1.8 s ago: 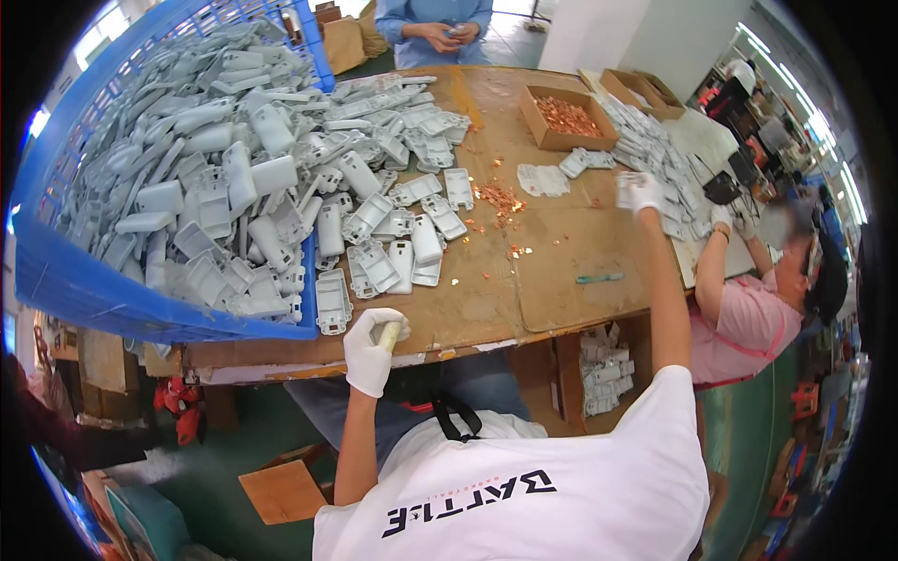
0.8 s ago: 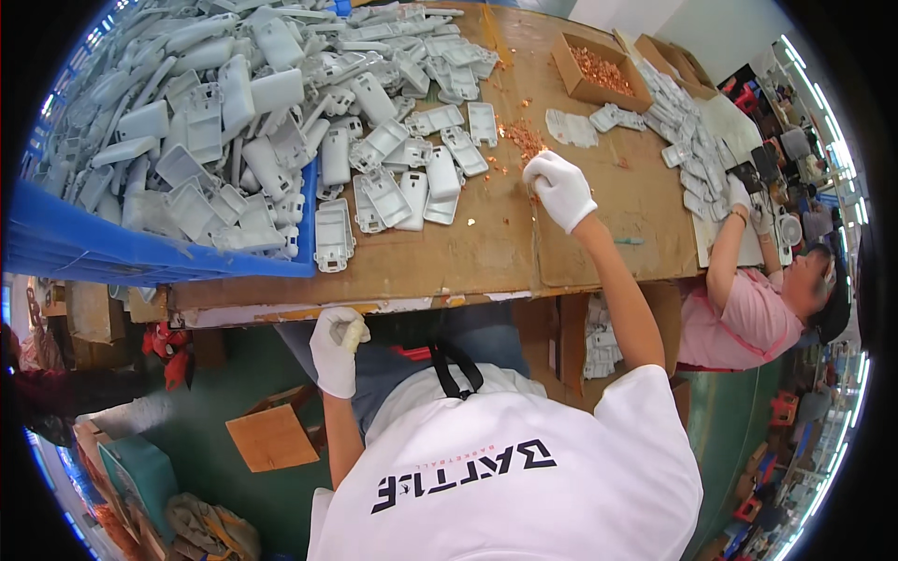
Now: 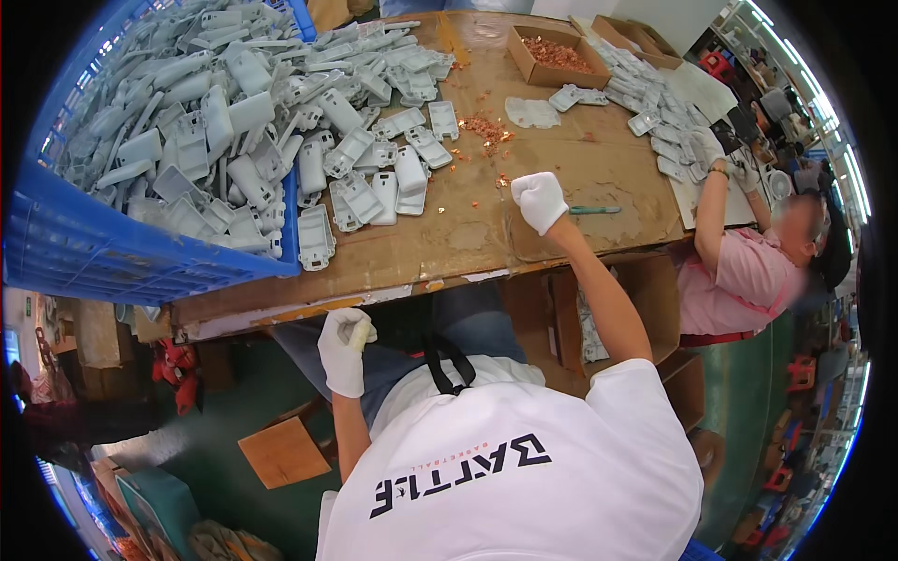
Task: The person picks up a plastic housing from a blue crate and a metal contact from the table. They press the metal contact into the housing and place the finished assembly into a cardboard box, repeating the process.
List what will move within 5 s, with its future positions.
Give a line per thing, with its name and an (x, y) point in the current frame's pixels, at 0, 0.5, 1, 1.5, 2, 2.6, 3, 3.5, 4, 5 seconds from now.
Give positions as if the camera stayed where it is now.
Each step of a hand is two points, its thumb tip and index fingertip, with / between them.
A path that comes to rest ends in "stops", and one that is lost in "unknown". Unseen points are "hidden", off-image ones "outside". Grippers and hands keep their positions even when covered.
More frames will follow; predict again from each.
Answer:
left hand: (365, 320)/(360, 315) (444, 345)/(445, 338) (499, 291)/(515, 304) (518, 267)/(525, 276) (527, 270)/(518, 281) (524, 272)/(515, 282) (518, 273)/(508, 286) (522, 272)/(513, 285) (528, 277)/(521, 289) (434, 330)/(443, 338)
right hand: (520, 194)/(517, 201) (506, 200)/(498, 207) (507, 201)/(500, 206) (503, 200)/(498, 205) (503, 200)/(499, 205) (504, 203)/(499, 208) (505, 203)/(500, 207) (507, 203)/(502, 207) (507, 204)/(501, 208) (519, 139)/(507, 133)

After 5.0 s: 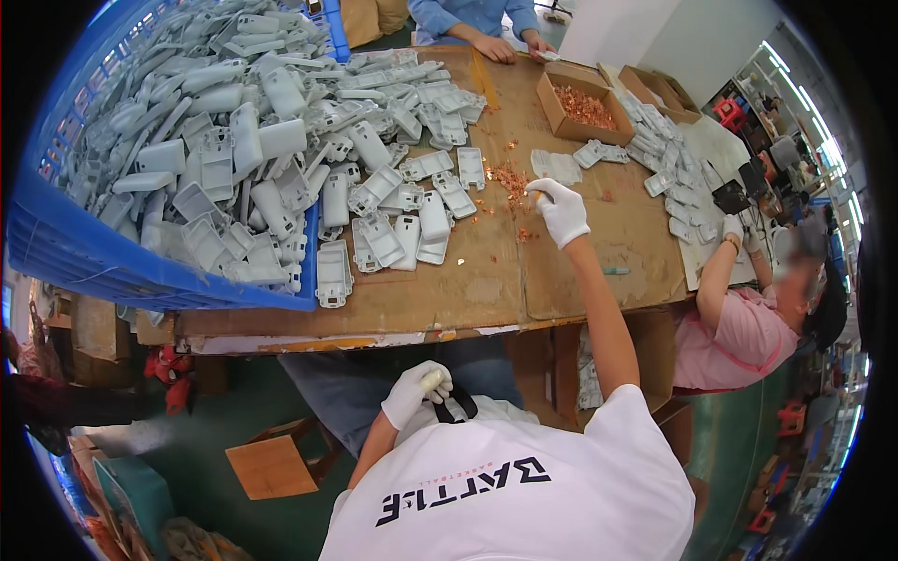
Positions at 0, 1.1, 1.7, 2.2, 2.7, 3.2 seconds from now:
white plastic housing: (434, 217) hidden hidden (438, 293) (419, 309) (417, 311)
left hand: (440, 373)/(447, 381) (444, 212)/(438, 203) (443, 204)/(431, 181) (457, 287)/(456, 272) (426, 307)/(440, 301) (422, 324)/(410, 292)
right hand: (541, 194)/(530, 187) (518, 211)/(521, 211) (536, 198)/(534, 193) (502, 254)/(497, 249) (502, 272)/(492, 261) (506, 255)/(497, 246)

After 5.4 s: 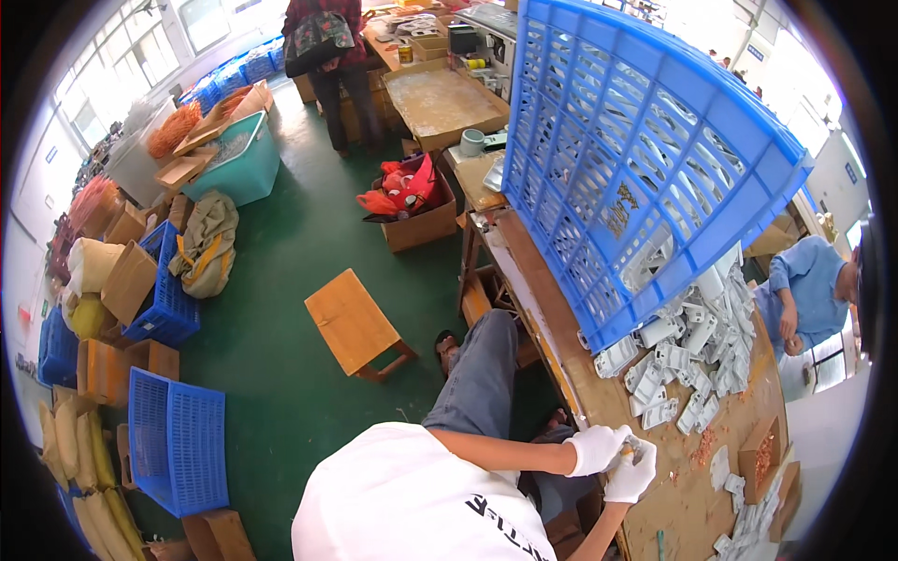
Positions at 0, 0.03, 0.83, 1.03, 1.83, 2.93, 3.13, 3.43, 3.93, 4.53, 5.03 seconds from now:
white plastic housing: (624, 449) (626, 449) (622, 436) (622, 439) (623, 444) (627, 439) (628, 439) (626, 440) (633, 450) (643, 453) (642, 519)
small copper contact: hidden hidden (631, 433) (632, 435) hidden (641, 434) (643, 436) (645, 439) (649, 444) hidden hidden
left hand: (616, 454)/(620, 438) (617, 453)/(620, 437) (622, 430)/(633, 415) (622, 433)/(637, 420) (627, 436)/(640, 424) (635, 427)/(647, 421) (633, 432)/(645, 426) (634, 432)/(643, 426) (633, 447)/(657, 428) (635, 456)/(651, 448) (639, 514)/(644, 513)
right hand: (627, 448)/(632, 444) (627, 448)/(633, 444) (629, 436)/(636, 427) (630, 438)/(636, 431) (633, 448)/(644, 435) (630, 454)/(649, 431) (633, 456)/(652, 434) (633, 457)/(653, 435) (639, 461)/(671, 446) (624, 469)/(638, 459) (618, 518)/(631, 518)

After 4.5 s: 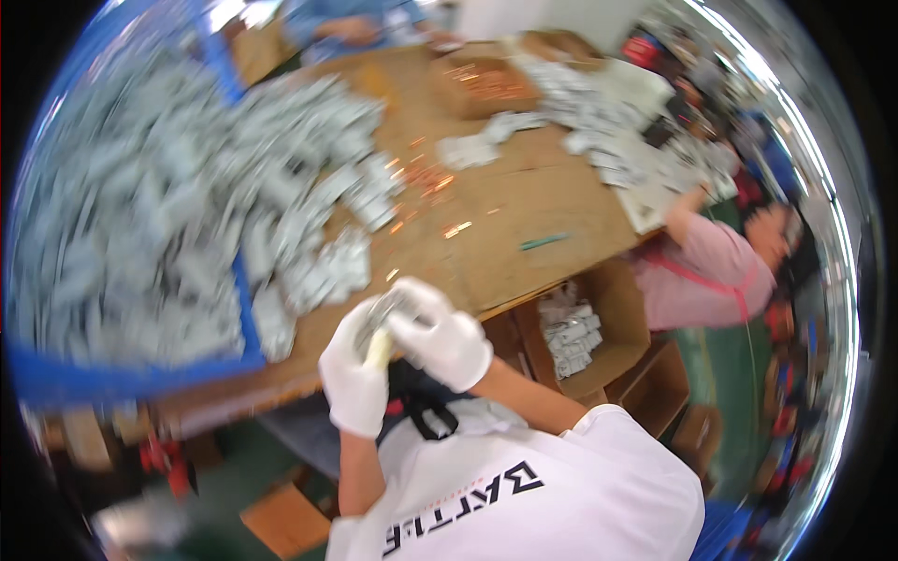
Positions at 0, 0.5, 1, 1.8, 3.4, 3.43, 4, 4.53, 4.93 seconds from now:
white plastic housing: (384, 317) (497, 303) (486, 303) (448, 316) (422, 320) (424, 313) (552, 135) stops
white plastic housing: hidden hidden hidden hidden hidden hidden (300, 283) (321, 279) (371, 267)
left hand: (384, 333)/(380, 303) (478, 303)/(482, 286) (472, 303)/(472, 291) (427, 315)/(422, 298) (417, 335)/(402, 305) (418, 330)/(402, 298) (326, 292)/(296, 271) (318, 287)/(294, 261) (372, 271)/(351, 244)
right hand: (405, 333)/(394, 318) (479, 322)/(483, 309) (469, 317)/(473, 307) (433, 329)/(437, 312) (433, 339)/(430, 319) (432, 330)/(431, 311) (522, 155)/(518, 142) (449, 215)/(449, 211) (455, 210)/(452, 206)

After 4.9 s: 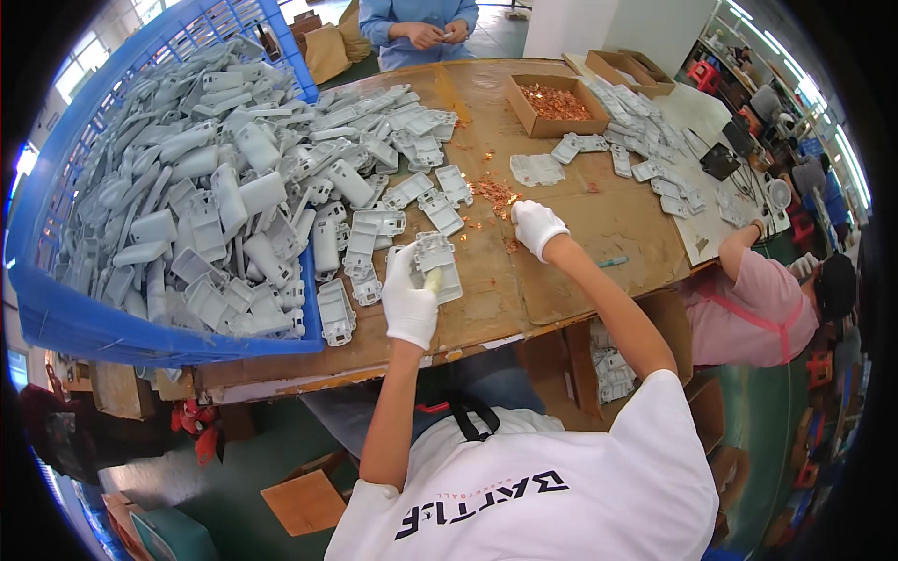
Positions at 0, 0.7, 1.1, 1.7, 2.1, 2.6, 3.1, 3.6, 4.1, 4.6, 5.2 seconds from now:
white plastic housing: (438, 268) (458, 268) (462, 276) (456, 278) (463, 266) (609, 144) (621, 159) stops
white plastic housing: (428, 250) (428, 250) (428, 250) (428, 250) (428, 250) (428, 250) (447, 234) (453, 266) (459, 273) (463, 297) (446, 291)
small copper contact: (514, 205) (463, 258) (461, 268) hidden hidden hidden hidden hidden hidden hidden hidden
small copper contact: hidden hidden hidden hidden hidden hidden hidden (502, 253) (514, 245) (508, 257) (481, 269)
left hand: (438, 271)/(421, 244) (456, 279)/(445, 253) (457, 284)/(447, 260) (446, 270)/(443, 259) (457, 262)/(454, 254) (421, 276)/(401, 267) (431, 246)/(424, 241) (442, 270)/(439, 252) (469, 277)/(450, 256) (471, 297)/(453, 274) (470, 289)/(452, 272)
right hand: (522, 223)/(519, 219) (460, 263)/(461, 251) (459, 271)/(460, 258) (464, 276)/(454, 260) (476, 274)/(463, 253) (603, 152)/(602, 141) (524, 245)/(523, 243) (521, 260)/(516, 255) (526, 254)/(526, 254) (518, 262)/(512, 258) (466, 276)/(456, 265)

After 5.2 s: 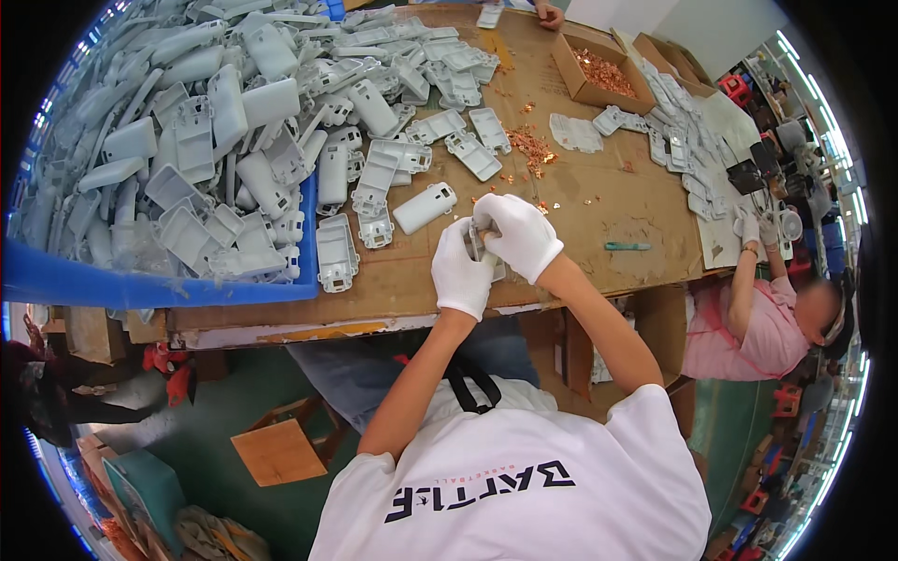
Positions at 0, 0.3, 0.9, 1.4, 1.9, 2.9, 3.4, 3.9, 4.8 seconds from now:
white plastic housing: (480, 245) (485, 246) (486, 265) (479, 278) (473, 278) (464, 260) (479, 246) (515, 259) (632, 168)
small copper contact: (506, 226) (490, 230) (490, 244) (485, 259) (476, 259) hidden hidden hidden hidden
left hand: (491, 245)/(473, 223) (489, 248)/(478, 224) (493, 268)/(480, 238) (478, 283)/(466, 254) (466, 275)/(461, 252) (459, 246)/(457, 235) (465, 242)/(462, 219) (498, 302)/(488, 252) (446, 234)/(438, 195)
right hand: (490, 231)/(484, 217) (490, 235)/(489, 213) (489, 253)/(482, 226) (485, 260)/(484, 248) (480, 257)/(477, 247) (483, 263)/(467, 234) (490, 255)/(480, 216) (508, 288)/(495, 257) (630, 174)/(624, 167)

